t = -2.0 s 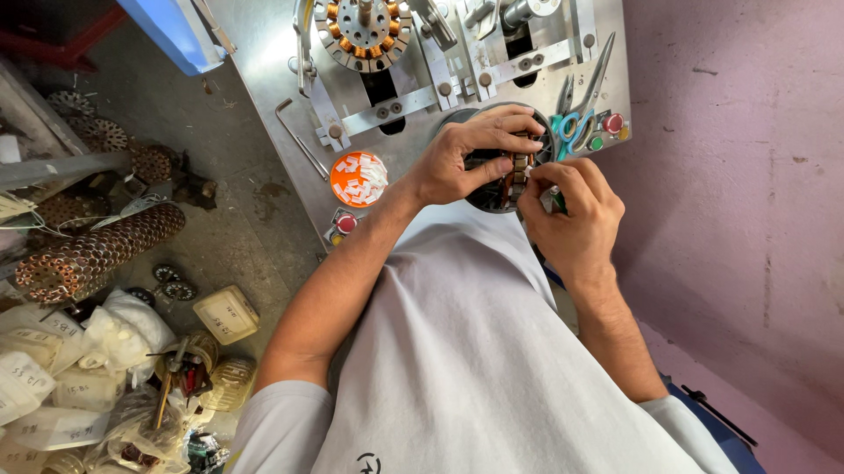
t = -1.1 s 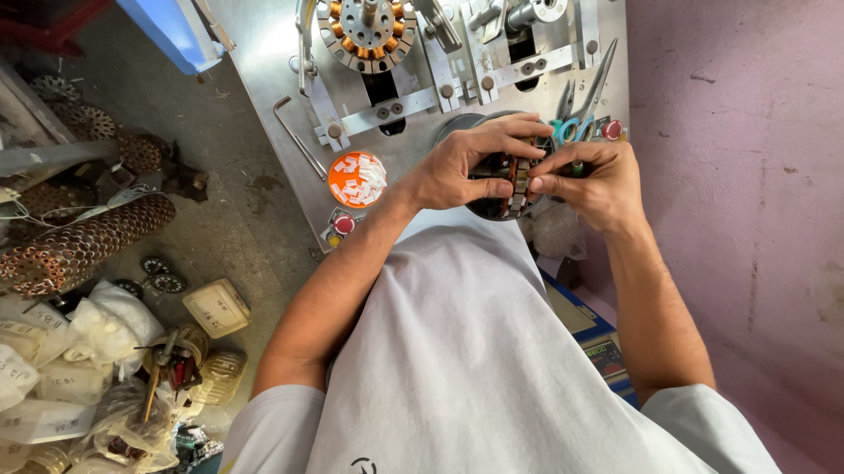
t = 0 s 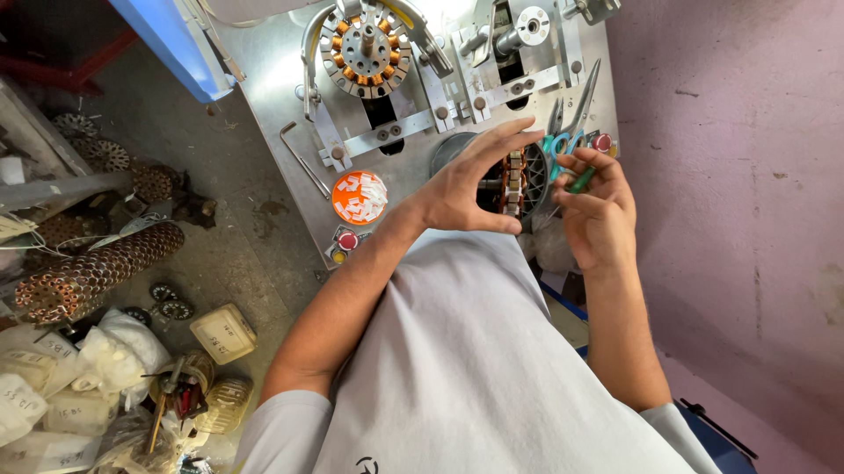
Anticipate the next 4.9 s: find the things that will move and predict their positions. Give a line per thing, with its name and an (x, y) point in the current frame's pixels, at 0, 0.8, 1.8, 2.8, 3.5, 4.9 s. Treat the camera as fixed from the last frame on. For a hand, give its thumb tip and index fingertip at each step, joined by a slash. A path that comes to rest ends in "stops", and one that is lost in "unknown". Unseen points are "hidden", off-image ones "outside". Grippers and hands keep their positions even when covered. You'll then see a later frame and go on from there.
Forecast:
green-handled screwdriver: (576, 186) (566, 216) (578, 211) (593, 182) (656, 192) (534, 246)
left hand: (513, 229)/(536, 134) (535, 215)/(553, 133) (526, 193)/(543, 169) (529, 188)/(549, 140) (475, 178)/(473, 145) (467, 242)/(469, 239)
right hand: (559, 186)/(578, 152) (549, 206)/(595, 212) (561, 204)/(601, 226) (571, 179)/(614, 181) (657, 161)/(666, 161) (482, 233)/(486, 217)

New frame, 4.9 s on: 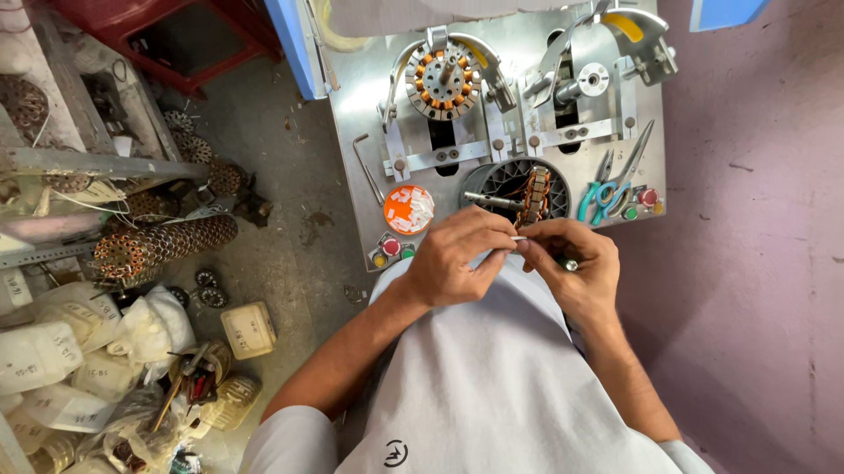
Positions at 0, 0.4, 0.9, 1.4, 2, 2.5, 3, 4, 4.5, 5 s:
copper-wound stator with steel shaft: (534, 198) (534, 198) (540, 200) (538, 213) (543, 215) stops
green-handled screwdriver: (567, 262) (575, 271) (590, 262) (573, 259) (562, 242) (600, 214) (598, 207) (604, 248) (590, 235) (604, 210)
small white insulation paper strip: (518, 238) (530, 242) (555, 223) (555, 216) (552, 218) (550, 220) hidden hidden hidden hidden
left hand: (505, 244)/(508, 240) (520, 242)/(519, 235) (533, 219)/(533, 199) (538, 220)/(561, 196) (539, 210)/(563, 191) (534, 225)/(559, 191) (530, 232)/(557, 193) (546, 234)/(572, 169) (543, 226)/(565, 193) (543, 213)/(564, 189)
right hand: (519, 243)/(525, 229) (535, 245)/(541, 235) (562, 227)/(569, 221) (555, 220)/(567, 218) (551, 220)/(555, 209) (555, 221)/(560, 208) (549, 221)/(558, 210) (579, 239)/(631, 247) (569, 228)/(603, 242) (584, 207)/(635, 190)

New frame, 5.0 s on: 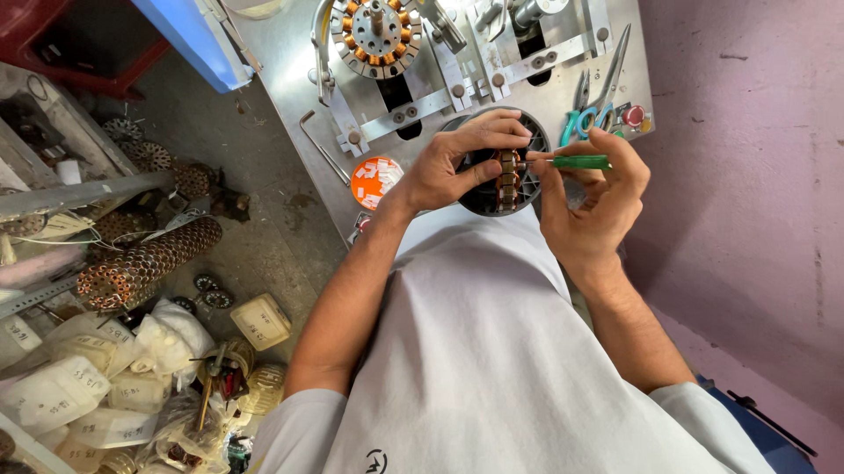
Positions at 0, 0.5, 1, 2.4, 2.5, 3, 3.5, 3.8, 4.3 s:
green-handled screwdriver: (566, 161) (571, 139) (558, 166) (532, 207) (536, 207) (527, 221) (551, 223) (548, 219) (566, 221)
small white insulation paper strip: hidden hidden hidden hidden (485, 203) (493, 208) (502, 212) (504, 208) (522, 186)
left hand: (505, 171)/(523, 140) (505, 172)/(519, 136) (505, 171)/(515, 139) (484, 220)/(476, 209) (482, 211)/(476, 200) (479, 214)/(479, 211) (494, 218)/(490, 202) (497, 209)/(495, 198) (490, 192)/(518, 144)
right hand: (546, 159)/(596, 133) (548, 144)/(593, 109) (539, 160)/(570, 142) (497, 204)/(499, 193) (496, 204)/(501, 191) (495, 210)/(496, 205) (507, 217)/(515, 202) (507, 208)/(516, 201) (525, 191)/(535, 186)

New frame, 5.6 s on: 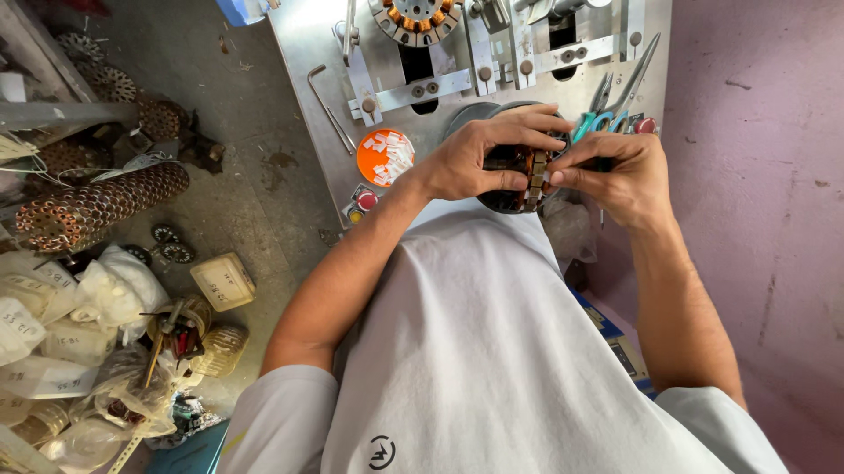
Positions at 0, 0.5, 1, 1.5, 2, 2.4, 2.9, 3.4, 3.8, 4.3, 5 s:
green-handled screwdriver: (601, 178) (596, 164) (625, 177) (594, 210) (594, 187) (618, 158) (610, 139) (593, 176) (746, 195) (635, 180) hidden
left hand: (527, 191)/(559, 147) (531, 198)/(562, 133) (542, 212)/(575, 118) (536, 175)/(567, 144) (537, 176)/(562, 146) (539, 164)/(563, 141) (538, 167)/(558, 139) (540, 169)/(558, 138) (486, 154)/(487, 129) (379, 153)/(375, 145) (454, 191)/(452, 180)
right hand: (552, 176)/(557, 165) (556, 173)/(570, 146) (621, 171)/(662, 167) (568, 197)/(620, 213) (570, 179)/(611, 181) (590, 155)/(643, 150) (581, 141)/(624, 110) (568, 168)/(600, 160) (703, 167)/(783, 187) (608, 170)/(661, 160) (531, 214)/(522, 201)

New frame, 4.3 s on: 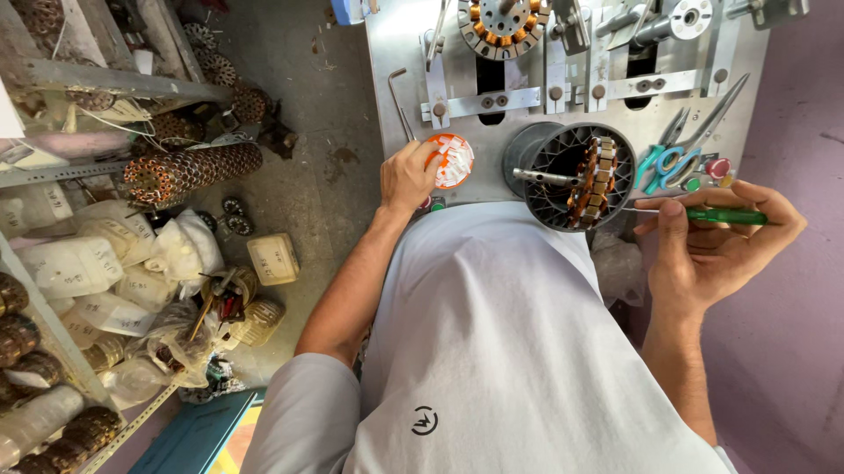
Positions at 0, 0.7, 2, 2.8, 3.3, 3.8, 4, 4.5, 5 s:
copper-wound stator with steel shaft: (596, 180) (596, 180) (596, 180) (596, 198) stops
green-handled screwdriver: (696, 215) hidden (627, 254) (621, 243) (645, 209) (623, 241) (616, 230) (669, 204) (668, 196)
small white insulation paper strip: hidden (523, 202) (593, 234) (611, 203) (610, 206) (609, 208) (609, 209) (611, 210) hidden
left hand: (438, 157)/(435, 149) (508, 199)/(509, 187) (586, 227)/(592, 220) (594, 202)/(624, 182) (591, 203)/(623, 184) (591, 204)/(625, 184) (595, 207)/(625, 185) (591, 219)/(625, 183) (593, 220)/(622, 181)
right hand: (669, 202)/(728, 199) (582, 232)/(576, 216) (597, 232)/(610, 230) (611, 209)/(619, 206) (613, 217)/(624, 205) (607, 217)/(614, 209) (609, 221)/(618, 208) (619, 213)/(625, 202) (614, 205)/(621, 196)

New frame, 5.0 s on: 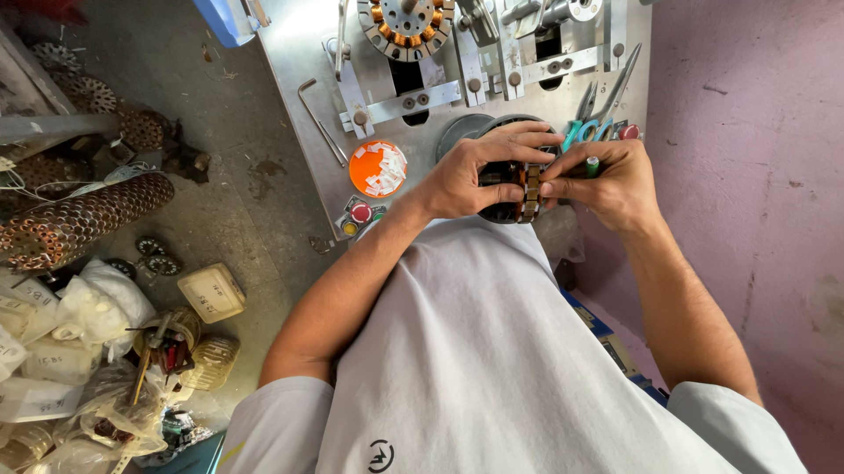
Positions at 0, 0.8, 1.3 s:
copper-wound stator with steel shaft: (530, 183) (529, 179) (507, 194)
green-handled screwdriver: (591, 167) (589, 127) (570, 131)
dark grey ribbed plastic spool: (505, 167) (509, 185) (509, 185)
left hand: (529, 203)/(549, 162) (504, 184)/(510, 136) (476, 207)/(475, 182)
right hand: (545, 183)/(550, 174) (577, 139)/(572, 108) (563, 134)/(571, 118)

